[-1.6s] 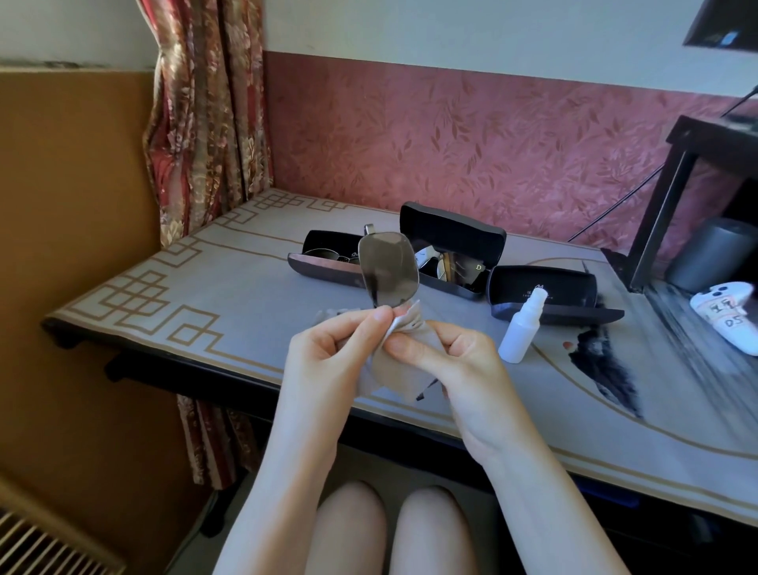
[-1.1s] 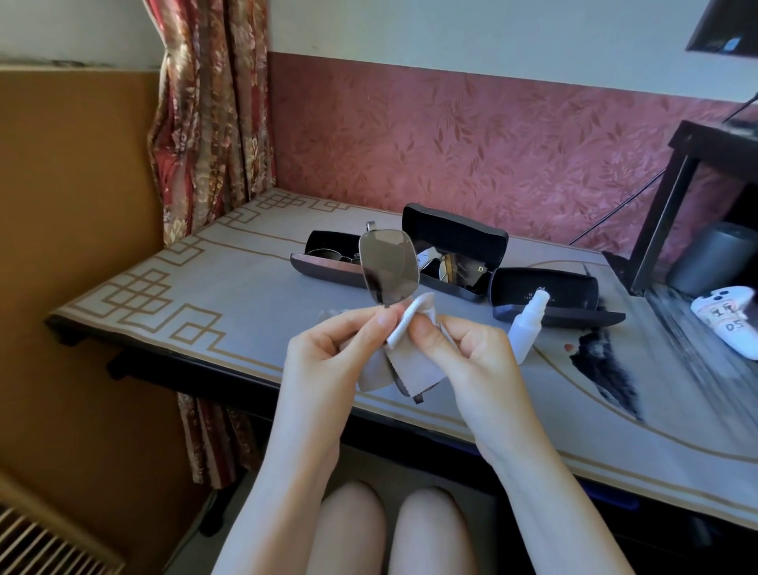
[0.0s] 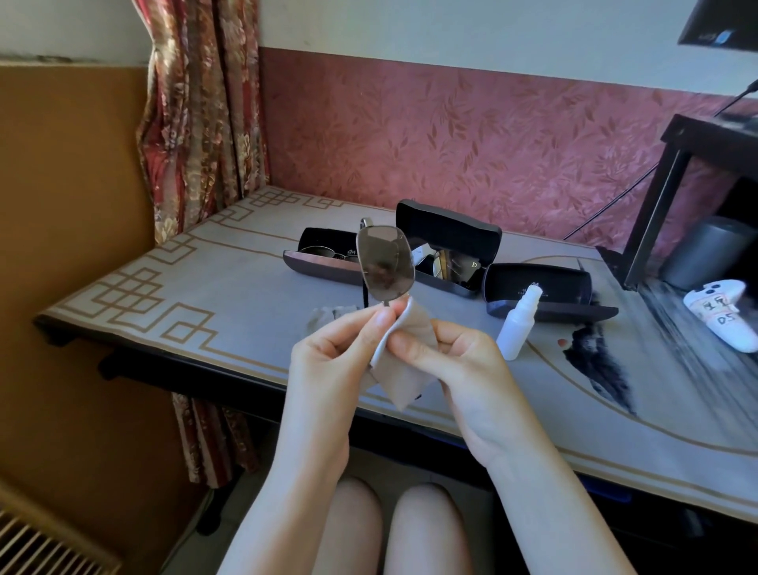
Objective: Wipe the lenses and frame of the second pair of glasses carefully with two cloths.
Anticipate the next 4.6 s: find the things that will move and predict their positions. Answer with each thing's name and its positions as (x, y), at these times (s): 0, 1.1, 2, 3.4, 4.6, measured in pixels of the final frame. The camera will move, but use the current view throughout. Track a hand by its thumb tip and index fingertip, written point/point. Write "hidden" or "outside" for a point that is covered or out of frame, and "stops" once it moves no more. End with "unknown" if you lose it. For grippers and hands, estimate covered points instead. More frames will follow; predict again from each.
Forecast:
metal-framed tinted glasses: (388, 306) (389, 307) (392, 310) (387, 301) (415, 336)
pale cleaning cloth: (403, 356) (404, 360) (413, 344) (414, 372) (425, 311)
left hand: (394, 318)/(415, 305) (391, 320)/(409, 304) (395, 315)/(416, 309) (380, 305)/(397, 297) (412, 338)/(429, 334)
right hand: (391, 333)/(378, 336) (387, 366)/(383, 349) (403, 327)/(390, 331) (399, 391)/(409, 378) (425, 301)/(409, 312)

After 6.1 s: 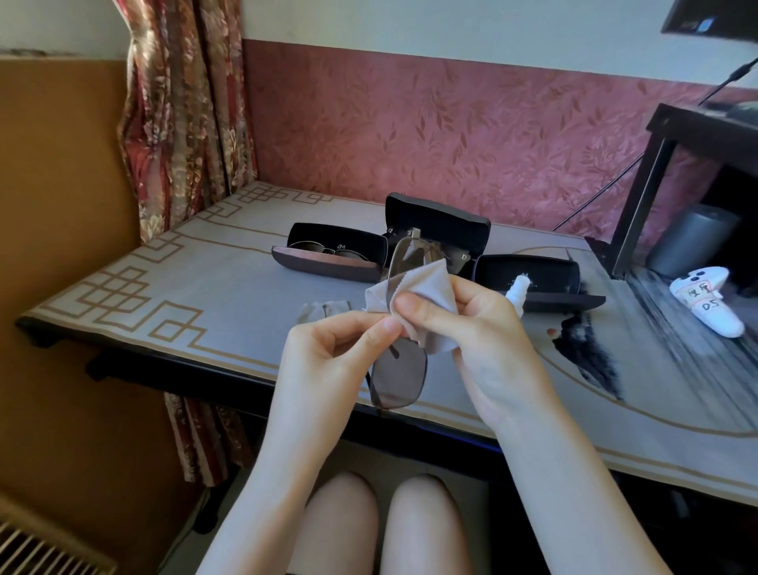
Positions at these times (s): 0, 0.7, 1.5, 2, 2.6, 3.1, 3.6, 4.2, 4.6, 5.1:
metal-framed tinted glasses: (403, 322) (398, 326) (393, 327) (400, 329) (402, 329) (409, 342) stops
pale cleaning cloth: (418, 302) (426, 258) (434, 298) (452, 301) (437, 311) (420, 318) (429, 288) (417, 318) (435, 290) (457, 289)
left hand: (396, 323)/(414, 319) (392, 319)/(410, 321) (390, 320)/(406, 321) (397, 319)/(416, 327) (400, 329)/(409, 327) (409, 341)/(422, 345) (408, 331)/(424, 340) (399, 341)/(416, 339) stops
right hand: (403, 304)/(392, 297) (424, 236)/(406, 270) (408, 292)/(405, 298) (429, 280)/(429, 323) (407, 308)/(411, 299) (401, 315)/(391, 311) (414, 254)/(399, 268) (387, 319)/(393, 317) (413, 267)/(407, 271) (436, 263)/(431, 284)

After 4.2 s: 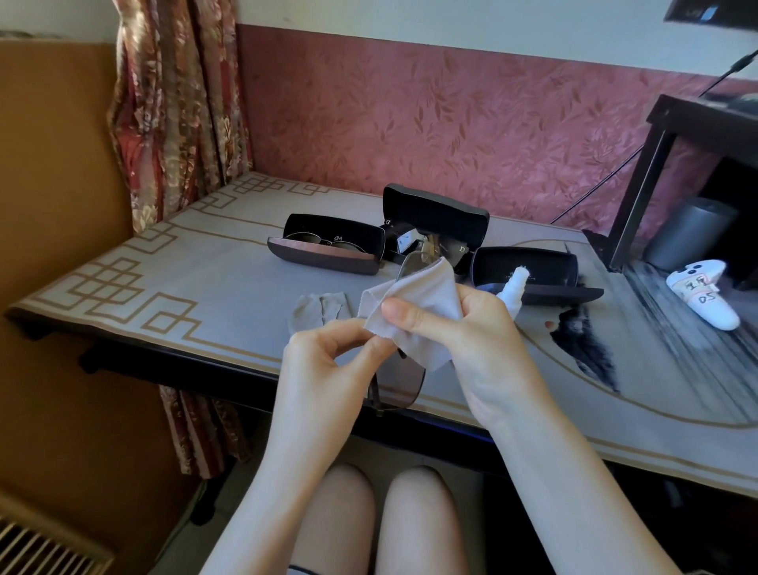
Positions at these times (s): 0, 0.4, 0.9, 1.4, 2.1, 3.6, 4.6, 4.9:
metal-framed tinted glasses: (406, 332) (402, 332) (402, 334) (394, 330) (394, 328) (412, 289) (374, 273) (391, 268)
pale cleaning cloth: (417, 308) (435, 281) (457, 279) (454, 309) (441, 321) (493, 297) (455, 354) (455, 354)
left hand: (397, 333)/(415, 331) (397, 328)/(413, 328) (397, 328)/(413, 332) (387, 324)/(402, 327) (389, 321)/(401, 325) (375, 349)/(369, 279) (348, 328)/(341, 251) (355, 321)/(357, 244)
right hand: (385, 310)/(391, 308) (412, 257)/(406, 262) (435, 254)/(429, 275) (427, 281)/(421, 287) (412, 315)/(423, 335) (478, 266)/(460, 278) (498, 239)/(479, 218) (476, 242)/(457, 233)

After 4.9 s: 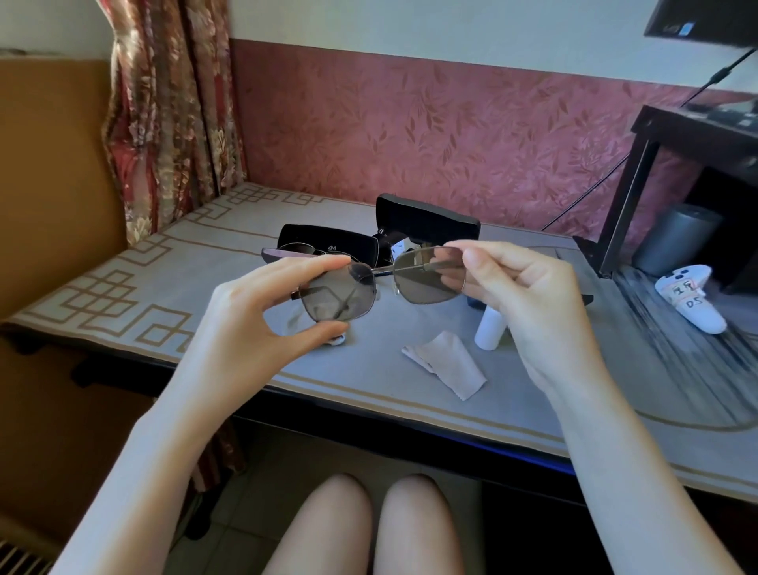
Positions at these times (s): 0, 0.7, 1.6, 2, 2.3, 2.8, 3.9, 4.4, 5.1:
metal-framed tinted glasses: (383, 280) (410, 286) (517, 243) (490, 256) (437, 274) (379, 290) (399, 299) (396, 301) (386, 292)
pale cleaning cloth: (448, 363) (448, 363) (448, 363) (448, 363) (448, 363) (437, 361) (383, 318) (361, 319) (432, 363)
left hand: (347, 332)/(349, 256) (366, 336)/(362, 255) (465, 281)/(474, 219) (451, 289)/(450, 225) (404, 314)/(400, 249) (349, 330)/(340, 268) (381, 330)/(362, 273) (380, 335)/(366, 275) (359, 328)/(346, 268)
right hand: (465, 253)/(446, 244) (491, 270)/(469, 268) (525, 251)/(516, 233) (499, 262)/(489, 248) (448, 276)/(435, 259) (421, 368)/(425, 349) (431, 309)/(390, 302) (400, 302)/(364, 300) (431, 363)/(428, 328)

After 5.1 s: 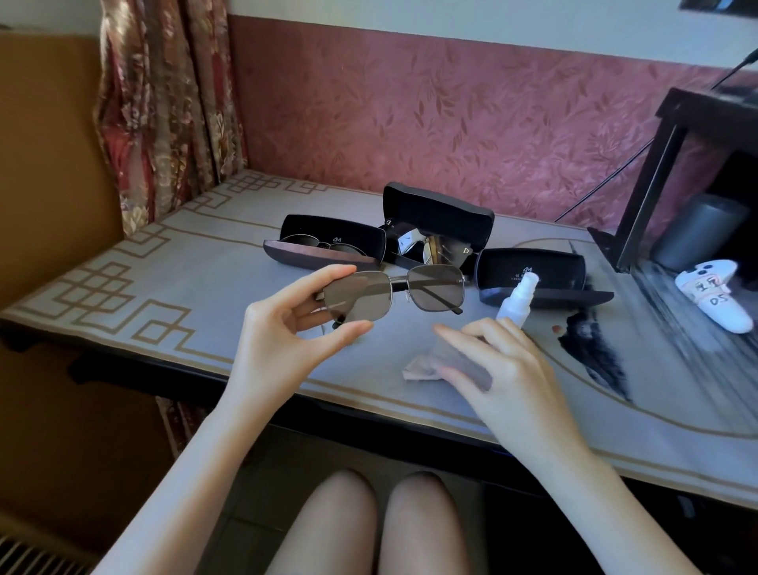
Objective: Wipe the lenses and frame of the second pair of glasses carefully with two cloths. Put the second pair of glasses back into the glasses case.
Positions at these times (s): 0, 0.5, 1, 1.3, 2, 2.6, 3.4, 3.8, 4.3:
metal-framed tinted glasses: (398, 290) (443, 271) (549, 236) (546, 248) (551, 271) (544, 301) (539, 306) stops
dark slim glasses case: (539, 279) (539, 279) (539, 279) (539, 279) (539, 279) (547, 286) (548, 292) stops
left hand: (368, 329)/(355, 264) (414, 308)/(403, 243) (515, 258)/(514, 213) (516, 267)/(518, 225) (510, 281)/(509, 246) (514, 292)/(521, 262) (501, 303)/(519, 259) (500, 303)/(516, 259) (468, 285)/(477, 247)
right hand: (443, 364)/(440, 328) (461, 302)/(456, 234) (573, 261)/(565, 216) (566, 272)/(561, 235) (572, 295)/(565, 259) (568, 319)/(559, 283) (565, 321)/(558, 288) (657, 270)/(662, 257) (618, 269)/(597, 261)

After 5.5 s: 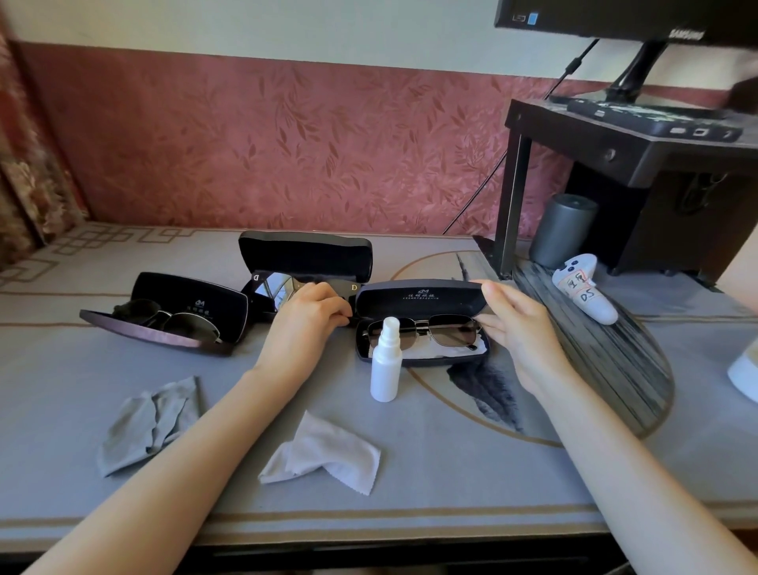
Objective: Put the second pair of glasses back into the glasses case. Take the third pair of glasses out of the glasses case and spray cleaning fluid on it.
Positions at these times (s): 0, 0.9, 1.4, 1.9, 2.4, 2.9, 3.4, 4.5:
black thick-framed sunglasses: (306, 292) (306, 292) (296, 291) (289, 290) (243, 294) (220, 339) (159, 319) (90, 333)
mauve glasses case with spectacles: (173, 313) (148, 319) stops
left hand: (339, 320)/(342, 319) (283, 306)/(289, 281) (213, 299)/(223, 275) (183, 319)/(194, 296) (197, 335)/(156, 248) (187, 406)/(163, 306) (116, 388)/(70, 296) outside
right hand: (484, 285)/(468, 280) (324, 280)/(309, 281) (304, 275)/(301, 270) (312, 278)/(300, 281) (250, 289)/(246, 282) (236, 336)/(214, 338) (224, 377)/(224, 280) (184, 387)/(191, 284)

